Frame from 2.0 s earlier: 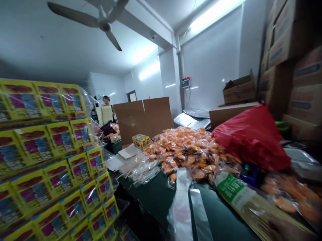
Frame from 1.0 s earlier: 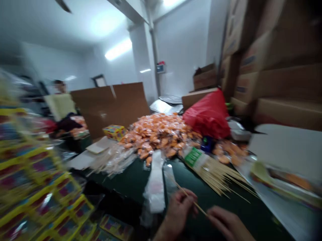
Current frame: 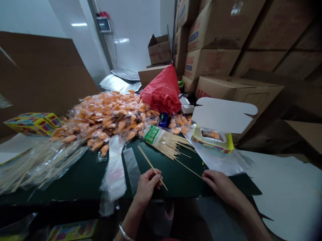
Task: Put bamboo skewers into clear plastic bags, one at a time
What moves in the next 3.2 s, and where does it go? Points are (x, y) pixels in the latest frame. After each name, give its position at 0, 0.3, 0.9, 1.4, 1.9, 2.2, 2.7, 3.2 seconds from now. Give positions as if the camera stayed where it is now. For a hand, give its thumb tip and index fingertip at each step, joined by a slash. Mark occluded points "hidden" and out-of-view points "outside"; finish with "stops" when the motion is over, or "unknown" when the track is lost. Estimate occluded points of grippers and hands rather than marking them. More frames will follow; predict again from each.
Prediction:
small bunch of bamboo skewers: (152, 168) (152, 169) (155, 167) (152, 166) (162, 185) (161, 189) (165, 185) (163, 191)
narrow clear plastic bag: (132, 169) (132, 169) (132, 169) (132, 169) (132, 169) (132, 176) (130, 178) (130, 179)
left hand: (162, 174)/(161, 174) (164, 179)/(164, 172) (157, 177)/(162, 177) (138, 205)/(142, 210) (134, 202)/(136, 212) (139, 201)/(140, 208) (140, 201)/(142, 207) (141, 203)/(145, 205)
right hand: (202, 177)/(203, 183) (172, 184)/(172, 191) (152, 171)/(149, 171) (149, 167)/(150, 173) (151, 187)/(149, 191) (151, 195)/(152, 198) (154, 191)/(152, 193) (154, 198)/(151, 203)

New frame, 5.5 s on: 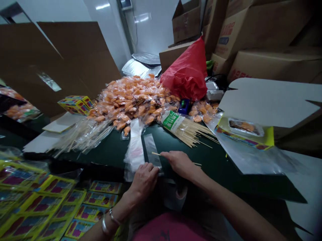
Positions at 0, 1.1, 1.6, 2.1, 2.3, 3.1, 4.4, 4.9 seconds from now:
small bunch of bamboo skewers: (176, 159) hidden (185, 174) (183, 175) (183, 175) (159, 149) hidden hidden
narrow clear plastic bag: (152, 153) (151, 154) (151, 154) (149, 154) (150, 154) (152, 144) (134, 144) (138, 143)
left hand: (155, 175)/(158, 174) (156, 179)/(156, 175) (158, 174)/(156, 172) (156, 175)/(157, 170) (158, 176)/(156, 168) (168, 166)/(167, 164) (146, 145)/(143, 141) unknown

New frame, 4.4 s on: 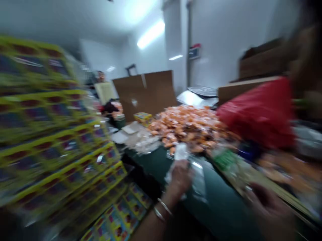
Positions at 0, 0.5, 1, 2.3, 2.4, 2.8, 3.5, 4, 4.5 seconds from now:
small bunch of bamboo skewers: hidden hidden hidden (218, 202) (219, 204) (228, 213) (212, 201) (214, 205) (218, 205)
narrow clear plastic bag: (184, 164) (190, 165) (197, 167) (214, 192) (216, 197) (224, 205) (212, 199) (213, 202) (218, 205)

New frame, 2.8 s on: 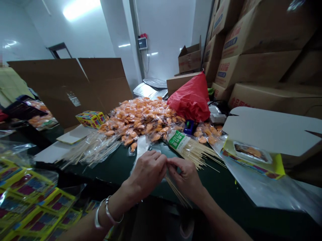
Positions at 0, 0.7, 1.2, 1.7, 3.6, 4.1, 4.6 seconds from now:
small bunch of bamboo skewers: (177, 191) (164, 190) (166, 191) (169, 189) hidden hidden hidden
narrow clear plastic bag: (174, 186) (164, 187) (165, 189) (169, 189) hidden hidden hidden
small bunch of bamboo skewers: hidden hidden hidden hidden hidden (203, 157) (222, 171)
left hand: (165, 161)/(166, 167) (159, 170)/(164, 166) (152, 164)/(153, 169) unknown
right hand: (168, 165)/(161, 169) (163, 168)/(159, 169) (166, 176)/(160, 179) (168, 169)/(163, 169) (212, 164)/(210, 165) (203, 163)/(206, 162) (240, 192)/(238, 197)

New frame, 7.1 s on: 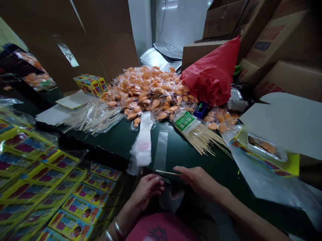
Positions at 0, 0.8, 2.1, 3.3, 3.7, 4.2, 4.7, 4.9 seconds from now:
small bunch of bamboo skewers: (181, 175) (189, 176) (186, 179) (204, 164) (212, 169) (179, 179) (178, 183) (180, 181)
narrow clear plastic bag: (161, 153) (160, 154) (162, 156) hidden (163, 139) (165, 154) stops
right hand: (181, 176)/(176, 177) (185, 180)/(175, 174) (185, 187)/(176, 176) (212, 174)/(202, 166) (217, 180)/(209, 171) (184, 188)/(177, 180) (182, 188)/(175, 189) (185, 188)/(178, 185)

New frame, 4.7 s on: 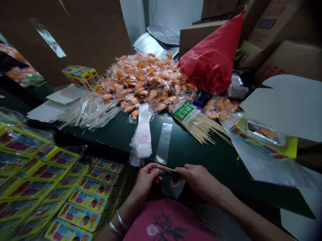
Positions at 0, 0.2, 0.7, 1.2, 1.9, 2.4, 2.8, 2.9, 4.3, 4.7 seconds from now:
small bunch of bamboo skewers: (179, 172) (181, 170) (174, 164) (182, 178) (170, 167) (177, 177) (176, 178) (176, 177) (210, 163) (194, 161)
narrow clear plastic bag: (164, 144) (163, 144) (164, 146) (157, 145) (159, 147) (156, 144) (157, 144) (157, 144) hidden (168, 142)
left hand: (161, 169)/(161, 167) (162, 169)/(160, 167) (168, 173)/(166, 169) (164, 170)/(164, 164) (166, 169)/(158, 158) (161, 170)/(160, 170) (161, 170)/(162, 166) (161, 169)/(161, 164) (154, 97)/(153, 98) (166, 163)/(166, 163)
right hand: (183, 177)/(177, 177) (186, 176)/(179, 174) (179, 170)/(174, 169) (187, 183)/(176, 185) (176, 178)/(167, 167) (181, 181)/(172, 175) (184, 186)/(171, 182) (184, 185)/(172, 180) (216, 174)/(208, 167) (201, 169)/(190, 160)

